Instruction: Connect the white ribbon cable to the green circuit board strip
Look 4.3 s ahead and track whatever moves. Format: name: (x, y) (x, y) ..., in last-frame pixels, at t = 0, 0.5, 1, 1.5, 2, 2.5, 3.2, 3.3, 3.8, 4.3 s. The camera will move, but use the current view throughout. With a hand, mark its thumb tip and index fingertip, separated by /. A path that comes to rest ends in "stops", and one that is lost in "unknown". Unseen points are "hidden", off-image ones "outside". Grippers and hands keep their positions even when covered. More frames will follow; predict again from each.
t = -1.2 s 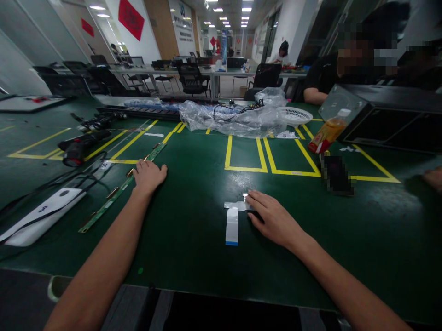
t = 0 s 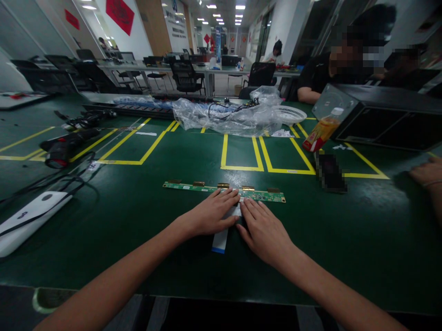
white ribbon cable: (222, 231) (227, 229) (188, 181) (165, 171) (227, 218) (232, 225) (228, 226) stops
green circuit board strip: (224, 191) (224, 191) (151, 181) (118, 189) (119, 190) (118, 188) (214, 182) (224, 187) stops
left hand: (239, 219)/(242, 198) (237, 214)/(243, 198) (185, 173)/(184, 164) (161, 165)/(151, 163) (231, 208)/(234, 189) (164, 166)/(151, 164) (230, 203)/(232, 185) (239, 214)/(242, 192) (239, 220)/(241, 195) (237, 214)/(243, 196)
right hand: (238, 225)/(239, 204) (249, 212)/(242, 194) (253, 208)/(246, 198) (253, 208)/(246, 199) (247, 217)/(240, 198) (246, 222)/(240, 199) (242, 228)/(237, 203) (241, 228)/(237, 202) (238, 226)/(239, 202) (245, 218)/(239, 199)

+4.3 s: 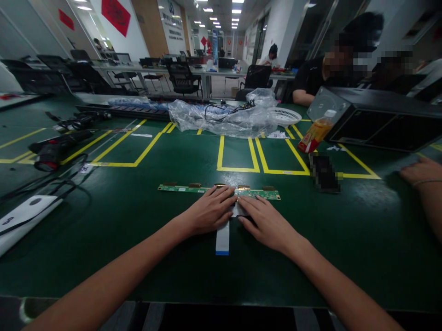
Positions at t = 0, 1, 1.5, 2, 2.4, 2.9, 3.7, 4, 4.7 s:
white ribbon cable: (224, 231) (181, 178) (227, 223) (227, 224) (225, 225) (221, 234) (225, 233) (197, 183) (211, 198)
green circuit board strip: (220, 191) (119, 188) (119, 188) (122, 186) (164, 176) (221, 191) (221, 190) (158, 182) (121, 186)
left hand: (233, 215)/(239, 197) (181, 172)/(171, 165) (226, 201)/(226, 184) (161, 167)/(145, 164) (199, 179)/(191, 167) (237, 221)/(242, 197) (235, 221)/(247, 201) (193, 177)/(191, 167) (211, 190)/(214, 176)
right hand: (241, 219)/(235, 200) (249, 210)/(242, 199) (242, 220)/(235, 200) (242, 221)/(235, 199) (241, 223)/(235, 201) (236, 227)/(235, 204) (244, 215)/(238, 200) stops

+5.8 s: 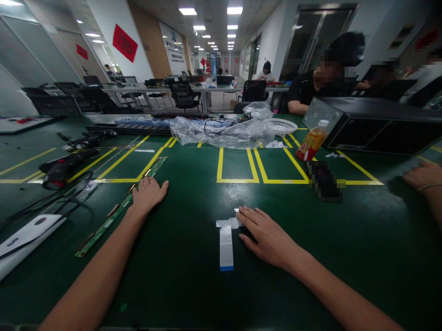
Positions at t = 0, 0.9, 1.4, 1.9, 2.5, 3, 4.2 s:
white ribbon cable: (226, 241) (218, 254) (216, 250) (227, 247) (221, 224) (171, 186) (226, 240)
green circuit board strip: (128, 200) (213, 203) (222, 208) (221, 206) (194, 199) (119, 204) (120, 203)
left hand: (166, 181)/(152, 179) (232, 226)/(236, 207) (231, 233)/(238, 212) (231, 235)/(240, 211) (222, 211)/(227, 197) (167, 182)/(156, 176) (161, 181)/(146, 179)
right hand: (242, 237)/(235, 214) (233, 247)/(229, 222) (233, 246)/(233, 221) (234, 247)/(236, 218) (252, 217)/(244, 206) (251, 219)/(245, 209) (244, 236)/(236, 217)

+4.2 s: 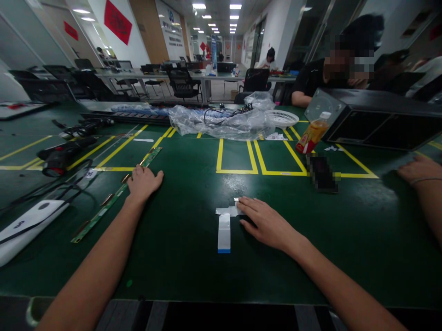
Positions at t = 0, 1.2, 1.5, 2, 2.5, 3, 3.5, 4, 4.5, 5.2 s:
white ribbon cable: (224, 226) (223, 231) (223, 231) (213, 200) (169, 176) (227, 226) (225, 223) (222, 229) (223, 234) (227, 224)
green circuit board strip: (122, 189) (216, 195) (217, 194) (183, 183) (121, 193) (122, 193) (117, 195) (202, 192) (216, 196) (207, 191)
left hand: (161, 170)/(146, 168) (230, 218)/(237, 199) (229, 217)/(236, 198) (213, 190)/(214, 178) (165, 170)/(155, 165) (234, 217)/(238, 196) (158, 170)/(142, 169) (227, 211)/(228, 189) (229, 220)/(239, 201) (227, 210)/(234, 194)
right hand: (243, 222)/(234, 205) (233, 230)/(233, 204) (232, 228)/(232, 202) (247, 206)/(241, 196) (245, 210)/(240, 200) (242, 219)/(235, 202) (242, 221)/(235, 202) (237, 227)/(231, 208) (236, 226)/(235, 208) (252, 204)/(244, 198)

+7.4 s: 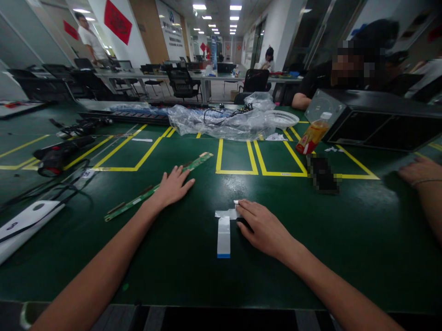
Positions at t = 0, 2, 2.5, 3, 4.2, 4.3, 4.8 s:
white ribbon cable: (224, 230) (224, 231) (225, 231) (225, 235) (180, 184) (202, 196) (227, 222)
green circuit board strip: (161, 186) (218, 195) stops
right hand: (240, 224)/(234, 207) (243, 219)/(237, 209) (243, 219)/(237, 210) (252, 208)/(243, 204) (250, 209)/(243, 204) (249, 210)/(243, 204) (242, 220)/(236, 201)

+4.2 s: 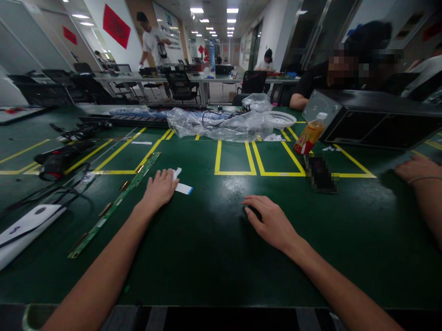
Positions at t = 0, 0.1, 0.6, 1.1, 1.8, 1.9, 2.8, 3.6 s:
white ribbon cable: (179, 186) (201, 198) (225, 222) (223, 228) (219, 232) (221, 233) (186, 186) (198, 196)
green circuit board strip: (121, 199) (121, 199) (121, 199) (136, 194) (216, 196) (216, 197) (148, 189) (120, 195)
left hand: (179, 179)/(174, 170) (200, 191)/(200, 177) (174, 178)/(167, 171) (173, 178)/(167, 174) (228, 218)/(236, 201) (227, 218)/(236, 201) (183, 179)/(182, 171) (198, 188)/(196, 177)
right hand: (247, 209)/(241, 205) (246, 210)/(241, 205) (241, 221)/(234, 202) (239, 224)/(232, 205) (233, 228)/(233, 206) (233, 228)/(233, 207) (247, 208)/(241, 199) (244, 212)/(237, 203)

